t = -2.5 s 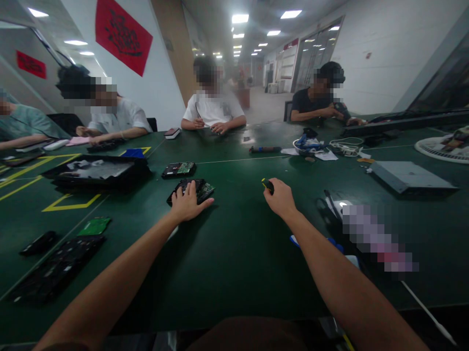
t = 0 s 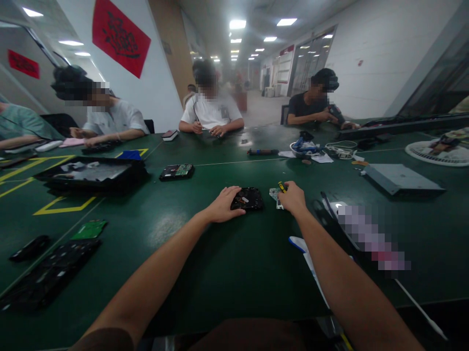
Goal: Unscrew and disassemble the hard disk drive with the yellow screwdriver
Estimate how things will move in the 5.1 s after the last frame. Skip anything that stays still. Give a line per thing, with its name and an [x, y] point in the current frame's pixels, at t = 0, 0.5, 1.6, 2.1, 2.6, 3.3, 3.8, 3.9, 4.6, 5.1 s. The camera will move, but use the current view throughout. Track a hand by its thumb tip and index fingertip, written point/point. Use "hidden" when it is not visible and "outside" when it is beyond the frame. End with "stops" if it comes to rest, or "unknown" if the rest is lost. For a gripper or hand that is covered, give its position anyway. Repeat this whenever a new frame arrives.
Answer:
yellow and black screwdriver: [283, 186] [291, 181] [275, 184] [264, 190] [247, 209] [271, 189] [266, 195] [264, 198] [262, 197] [271, 189]
black hard disk drive: [246, 199] [243, 201] [235, 193] [245, 195] stops
green hard drive controller board: [276, 197] [279, 192] [271, 182] [263, 191] [239, 202] [250, 201] [251, 203] [249, 205] [241, 191] [249, 194]
left hand: [245, 212]/[244, 188] [239, 218]/[239, 186] [241, 207]/[225, 186] [242, 214]/[234, 185] [240, 210]/[238, 194] [245, 210]/[246, 202] [247, 213]/[247, 204] [246, 211]/[247, 204] [245, 197]/[241, 194] [242, 198]/[235, 187]
right hand: [281, 192]/[284, 184] [281, 182]/[282, 183] [275, 189]/[274, 174] [267, 192]/[259, 185] [252, 206]/[244, 207] [271, 192]/[267, 189] [261, 196]/[262, 196] [256, 198]/[259, 197] [250, 198]/[252, 195] [257, 191]/[260, 191]

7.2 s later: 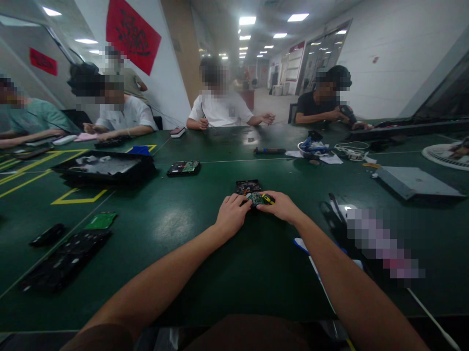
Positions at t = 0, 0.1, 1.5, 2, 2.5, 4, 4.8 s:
left hand: [249, 207]/[254, 202] [249, 207]/[254, 202] [247, 211]/[242, 199] [245, 208]/[243, 202] [244, 207]/[243, 201] [244, 205]/[242, 197] [249, 209]/[257, 203]
right hand: [258, 206]/[258, 193] [258, 207]/[258, 194] [256, 207]/[257, 193] [258, 207]/[258, 195] [256, 203]/[258, 192] [271, 200]/[273, 198] [272, 197]/[274, 197]

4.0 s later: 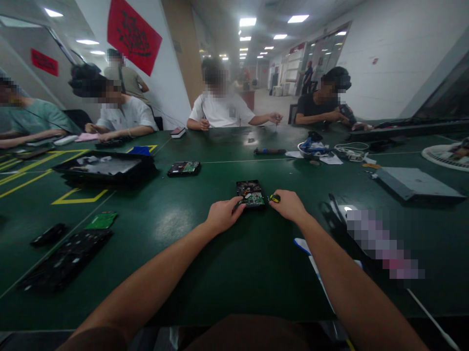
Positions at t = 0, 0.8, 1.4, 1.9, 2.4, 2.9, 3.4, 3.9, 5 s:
yellow and black screwdriver: [275, 198] [275, 197] [272, 198] [273, 198] [268, 196] [269, 195] [271, 197] [269, 199] [264, 203]
green hard drive controller board: [253, 199] [255, 199] [253, 199] [249, 195] [248, 197] [250, 199] [256, 213] [254, 213] [249, 211]
left hand: [244, 205]/[242, 197] [249, 209]/[257, 203] [248, 208]/[247, 203] [238, 197]/[239, 194] [240, 200]/[240, 187] [240, 197]/[242, 193] [259, 226]/[259, 211] [247, 227]/[253, 216] [246, 227]/[248, 214]
right hand: [271, 200]/[273, 199] [272, 198]/[274, 198] [270, 200]/[272, 200] [270, 199]/[272, 199] [257, 197]/[257, 196] [260, 197]/[262, 201] [262, 201]/[266, 200] [259, 205]/[265, 206] [257, 207]/[261, 205]

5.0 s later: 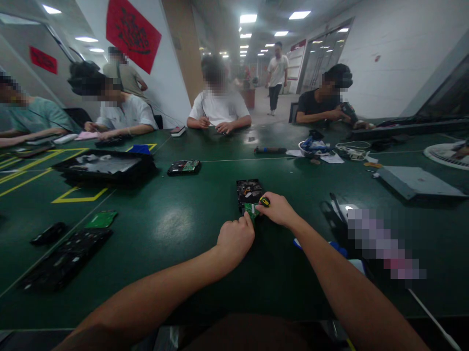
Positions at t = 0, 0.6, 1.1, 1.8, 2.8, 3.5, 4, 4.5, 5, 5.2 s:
green hard drive controller board: [250, 211] [249, 210] [251, 209] [256, 197] [251, 199] stops
left hand: [246, 227]/[249, 213] [247, 227]/[249, 213] [252, 225]/[253, 213] [254, 219]/[255, 203] [248, 204]/[246, 194] [246, 204]/[239, 193] [246, 205]/[243, 196] [247, 206]/[242, 196] stops
right hand: [258, 206]/[262, 204] [257, 207]/[261, 207] [254, 210]/[258, 208] [259, 203]/[262, 191] [258, 207]/[260, 200] [259, 205]/[258, 197] stops

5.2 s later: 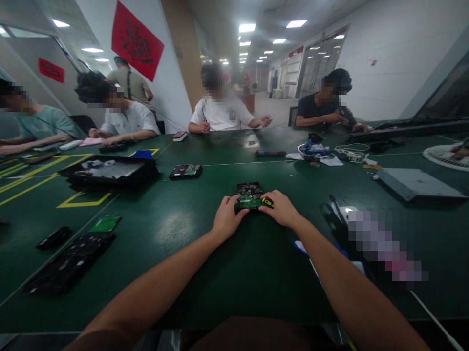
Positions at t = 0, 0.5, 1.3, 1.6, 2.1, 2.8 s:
yellow and black screwdriver: [267, 202] [269, 201] [269, 203] [269, 204] [268, 205] [281, 198]
left hand: [246, 208]/[241, 195] [246, 208]/[244, 198] [246, 209]/[244, 201] [245, 210]/[244, 201] [249, 214]/[252, 205] [246, 214]/[250, 204]
right hand: [261, 207]/[261, 199] [261, 207]/[264, 199] [262, 208]/[260, 200] [261, 208]/[260, 201] [261, 208]/[259, 202] [277, 198]/[275, 197]

